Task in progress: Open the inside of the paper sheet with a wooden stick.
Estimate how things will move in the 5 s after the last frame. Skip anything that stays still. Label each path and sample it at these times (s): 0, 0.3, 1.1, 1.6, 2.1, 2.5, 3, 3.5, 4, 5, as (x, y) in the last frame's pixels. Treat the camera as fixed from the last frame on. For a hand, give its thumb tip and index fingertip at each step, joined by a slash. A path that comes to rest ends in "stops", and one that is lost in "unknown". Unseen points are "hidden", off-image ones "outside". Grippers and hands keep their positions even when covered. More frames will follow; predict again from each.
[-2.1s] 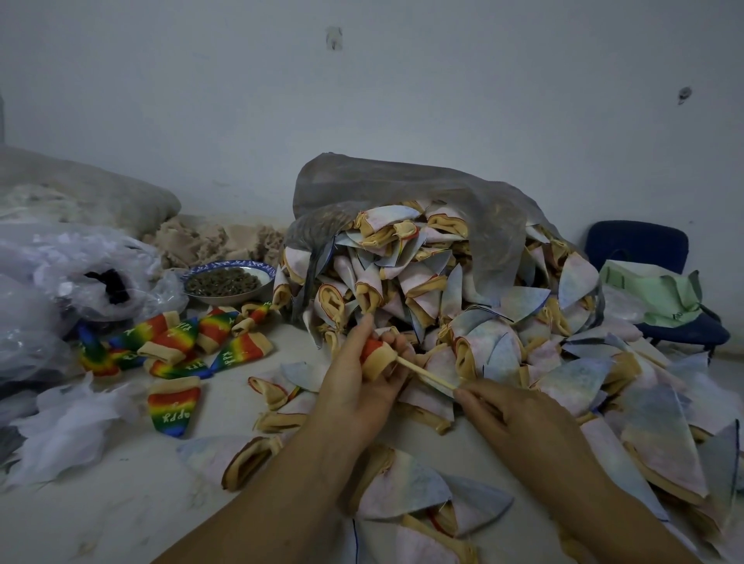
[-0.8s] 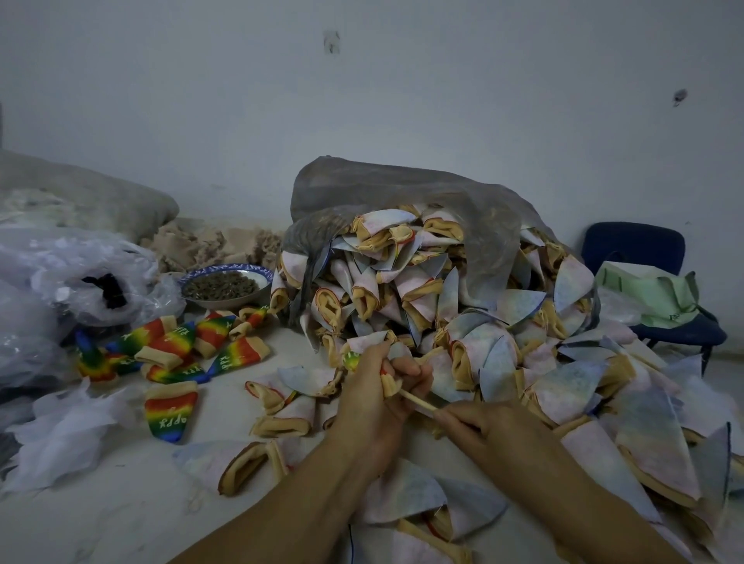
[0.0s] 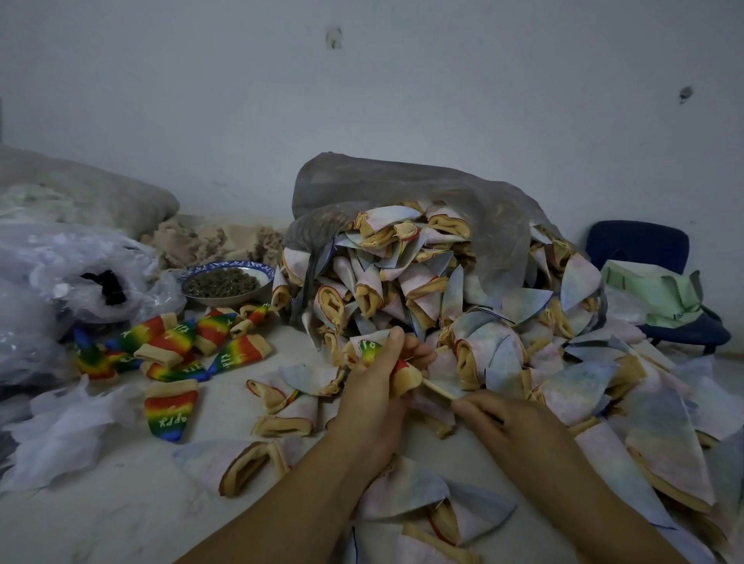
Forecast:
wooden stick: (439, 390) (438, 387) (424, 393) (436, 386) (441, 383) (449, 386) (454, 396) (466, 393) (461, 391) (468, 365)
folded rainbow cone sheet: (389, 365) (386, 360) (377, 357) (386, 359) (403, 355) (408, 357) (414, 363) (417, 369) (414, 368) (412, 347)
left hand: (400, 332)/(420, 344) (378, 321)/(414, 336) (356, 316)/(409, 348) (364, 324)/(415, 343) (378, 324)/(419, 338) (396, 341)/(434, 368) (416, 345)/(423, 396) (423, 354)/(421, 403) (420, 357)/(429, 398) (407, 333)/(419, 367)
right hand: (461, 404)/(453, 415) (455, 402)/(463, 421) (462, 413)/(455, 428) (466, 406)/(467, 420) (451, 396)/(454, 421) (472, 400)/(464, 423) (467, 404)/(472, 430) (475, 402)/(482, 428) (474, 398)/(471, 412) (488, 388)/(496, 409)

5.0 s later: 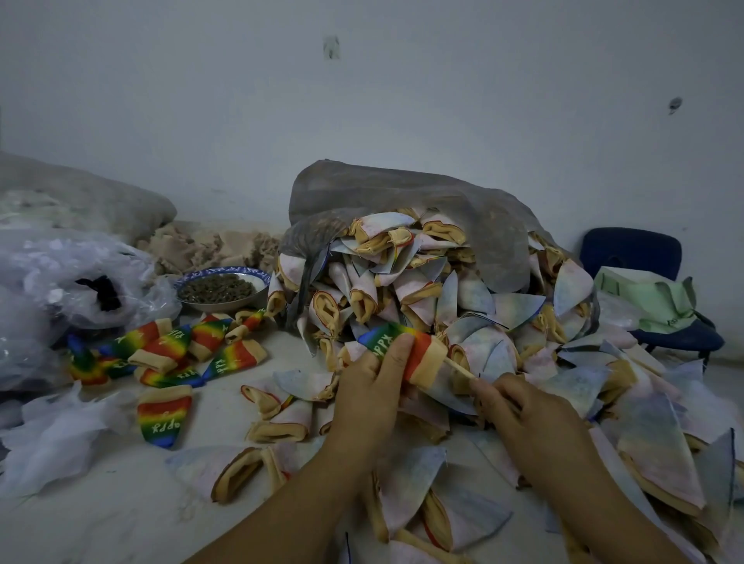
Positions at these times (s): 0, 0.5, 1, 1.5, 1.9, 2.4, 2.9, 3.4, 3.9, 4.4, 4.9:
wooden stick: (462, 370) (454, 376) (459, 366) (454, 376) (456, 379) (460, 373) (478, 369) (473, 372) (479, 370) stops
folded rainbow cone sheet: (406, 351) (397, 348) (398, 347) (396, 346) (400, 358) (410, 354) (421, 355) (422, 357) (419, 359) (420, 351) (422, 350)
left hand: (401, 338)/(413, 372) (393, 334)/(403, 341) (396, 337)/(407, 332) (412, 348)/(425, 345) (407, 346)/(414, 372) (426, 339)/(445, 362) (432, 360)/(435, 349) (404, 340)/(418, 341) (409, 349)/(422, 351) (426, 357)/(437, 371) (425, 359)/(433, 354)
right hand: (481, 392)/(490, 414) (481, 397)/(490, 418) (486, 386)/(491, 411) (476, 396)/(483, 419) (470, 393)/(472, 398) (469, 386)/(459, 392) (483, 377)/(479, 372) (484, 385)/(478, 373) (486, 381)/(482, 380) (491, 376)/(488, 378) (491, 373)/(484, 381)

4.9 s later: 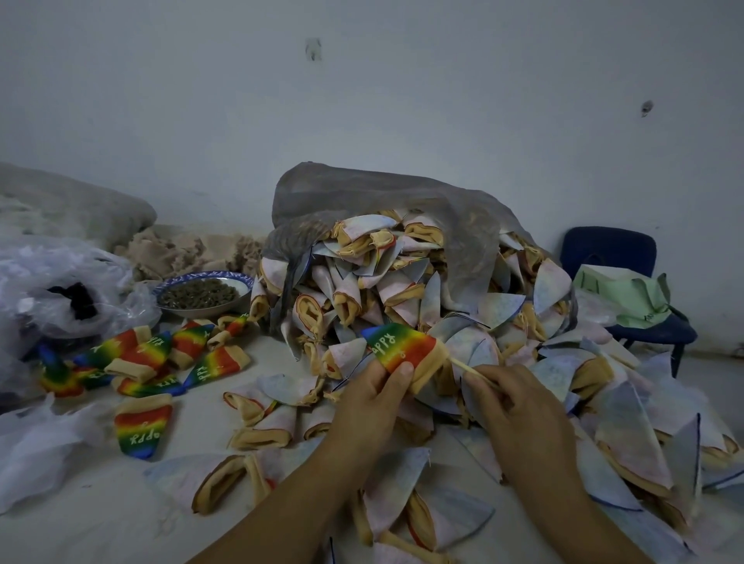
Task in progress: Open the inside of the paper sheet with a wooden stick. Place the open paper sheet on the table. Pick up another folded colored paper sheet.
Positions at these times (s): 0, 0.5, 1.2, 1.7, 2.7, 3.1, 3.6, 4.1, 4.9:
wooden stick: (466, 367) (449, 350) (458, 347) (454, 350) (413, 387) (421, 392) (417, 395) (464, 363) (445, 387)
folded rainbow cone sheet: (405, 351) (360, 325) (213, 379) stops
folded rainbow cone sheet: (345, 356) (361, 362) (376, 367) (382, 334) (440, 389) (445, 378) (438, 375) (458, 380) (442, 363)
left hand: (408, 360)/(416, 354) (357, 337)/(373, 362) (380, 377)/(372, 336) (343, 324)/(353, 304) (419, 367)/(431, 344) (437, 368)/(446, 375) (430, 361)/(433, 371) (447, 381)/(455, 382) (449, 376)/(447, 359)
right hand: (472, 372)/(466, 380) (480, 375)/(471, 380) (484, 373)/(480, 377) (479, 376)/(473, 381) (421, 415)/(429, 347) (437, 403)/(442, 343) (439, 406)/(439, 344) (472, 377)/(459, 372) (456, 384)/(449, 366)

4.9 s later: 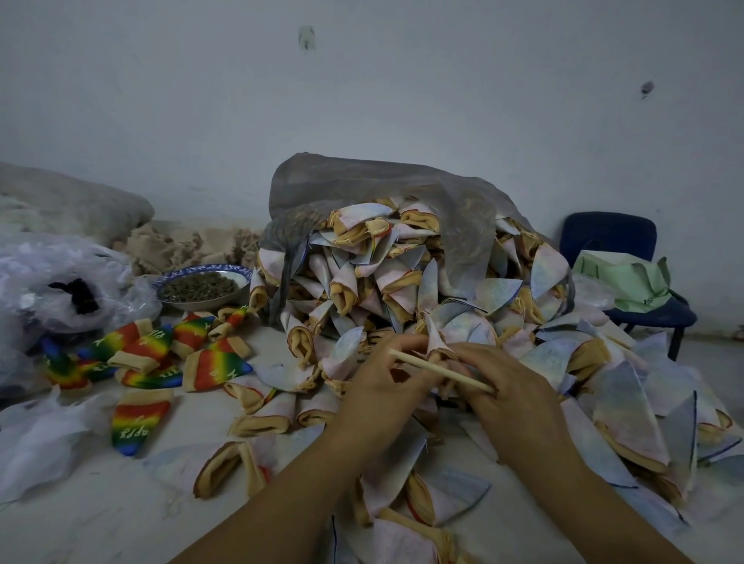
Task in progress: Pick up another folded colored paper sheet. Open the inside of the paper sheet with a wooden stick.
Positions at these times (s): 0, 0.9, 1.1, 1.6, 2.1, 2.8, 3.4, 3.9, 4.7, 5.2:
wooden stick: (442, 371) (486, 310) (468, 332) (490, 319) (512, 309) (399, 357) (402, 374) (410, 369) (422, 363) (405, 377)
folded rainbow cone sheet: (437, 347) (447, 357) (439, 358) (459, 357) (441, 353) (342, 338) (374, 359) (353, 345) (376, 351) (374, 366)
left hand: (445, 360)/(443, 343) (433, 342)/(449, 350) (419, 345)/(432, 349) (440, 335)/(425, 302) (426, 345)/(420, 300) (346, 311)/(359, 304) (386, 329)/(374, 350) (409, 334)/(411, 382) (364, 315)/(378, 323) (375, 325)/(369, 355)
right hand: (453, 367)/(446, 351) (462, 344)/(457, 370) (458, 357)/(459, 377) (472, 347)/(467, 363) (461, 351)/(436, 359) (441, 377)/(449, 395) (429, 386)/(428, 395) (401, 379)/(408, 395) (434, 374)/(437, 385) (419, 386)/(422, 395)

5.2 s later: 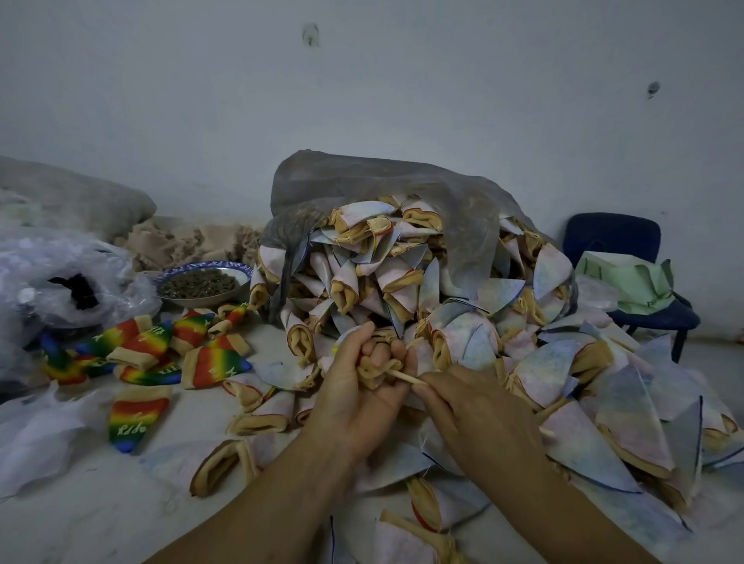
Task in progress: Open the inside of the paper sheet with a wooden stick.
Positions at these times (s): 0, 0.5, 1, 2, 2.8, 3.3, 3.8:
wooden stick: (406, 377) (402, 377) (406, 374) (410, 381) (423, 378) (408, 375) (415, 384)
folded rainbow cone sheet: (374, 365) (362, 354) (357, 349) (366, 350) (365, 351) (344, 343) (345, 353)
left hand: (375, 323)/(369, 354) (382, 322)/(383, 352) (367, 316)/(392, 339) (402, 329)/(411, 375) (405, 329)/(413, 385) (365, 314)/(400, 349) (400, 336)/(392, 387)
right hand: (419, 386)/(422, 395) (414, 390)/(413, 397) (426, 390)/(427, 399) (412, 385)/(416, 411) (411, 389)/(402, 397) (425, 388)/(420, 404) (429, 393)/(417, 399)

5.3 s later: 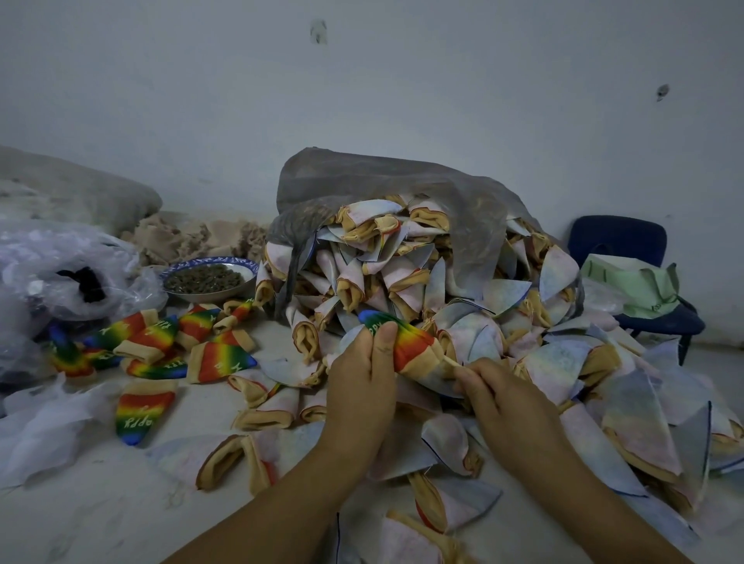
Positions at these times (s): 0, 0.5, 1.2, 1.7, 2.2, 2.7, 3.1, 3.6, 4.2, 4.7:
wooden stick: (452, 363) (450, 354) (468, 365) (467, 362) (453, 358) (449, 371) (462, 359) (457, 363) (450, 367) hidden
folded rainbow cone sheet: (407, 345) (399, 324) (407, 339) (409, 339) (410, 328) (402, 346) (413, 353) (412, 353) (405, 352) (401, 355)
left hand: (384, 326)/(389, 360) (390, 323)/(406, 333) (400, 332)/(400, 347) (408, 338)/(429, 336) (391, 318)/(428, 326) (402, 331)/(406, 326) (413, 327)/(417, 338) (414, 339)/(423, 346) (438, 365)/(441, 375) (441, 367)/(423, 411)
right hand: (463, 374)/(455, 385) (472, 372)/(462, 383) (466, 372)/(471, 390) (465, 366)/(465, 379) (469, 375)/(458, 381) (449, 379)/(441, 378) (467, 373)/(466, 372) (463, 368)/(453, 365) (455, 375)/(445, 366) (452, 375)/(437, 360)

